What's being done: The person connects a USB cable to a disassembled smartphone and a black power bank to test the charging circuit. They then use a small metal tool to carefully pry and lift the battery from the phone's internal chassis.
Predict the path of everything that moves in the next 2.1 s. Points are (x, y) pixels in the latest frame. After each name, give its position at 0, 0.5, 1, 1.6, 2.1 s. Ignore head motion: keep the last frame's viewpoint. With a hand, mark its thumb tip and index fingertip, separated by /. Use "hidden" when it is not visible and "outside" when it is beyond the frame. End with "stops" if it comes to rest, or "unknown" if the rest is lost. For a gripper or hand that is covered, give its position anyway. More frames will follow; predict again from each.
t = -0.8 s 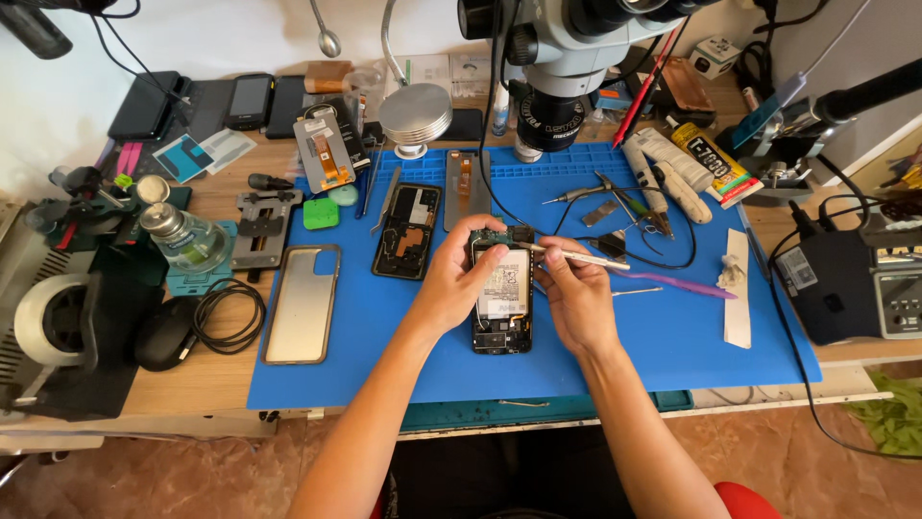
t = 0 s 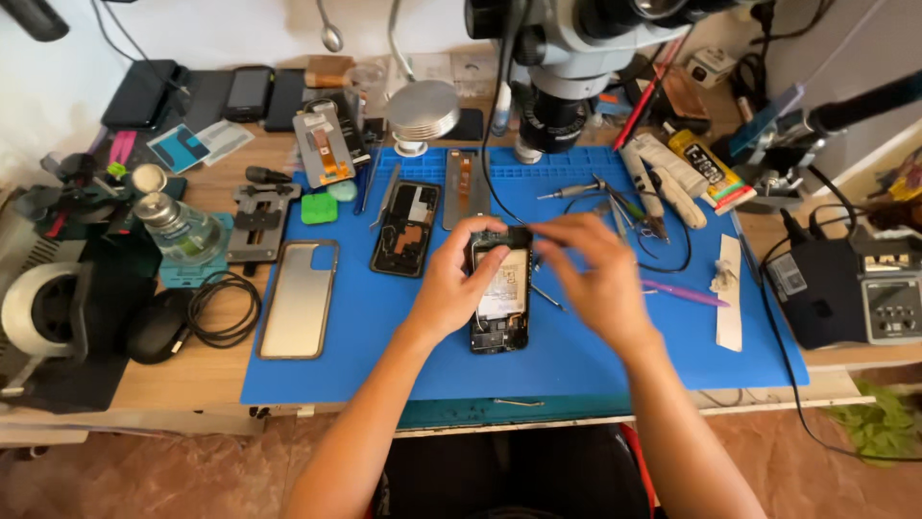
disassembled smartphone with exposed battery: (500, 293) (512, 299) (518, 298) stops
left hand: (504, 254)/(504, 226) (522, 268)/(508, 226) (533, 268)/(518, 228) (531, 265)/(517, 228) (529, 272)/(517, 246)
right hand: (535, 244)/(532, 228) (526, 253)/(539, 240) (533, 247)/(546, 242) (540, 250)/(550, 250) (525, 250)/(523, 236)

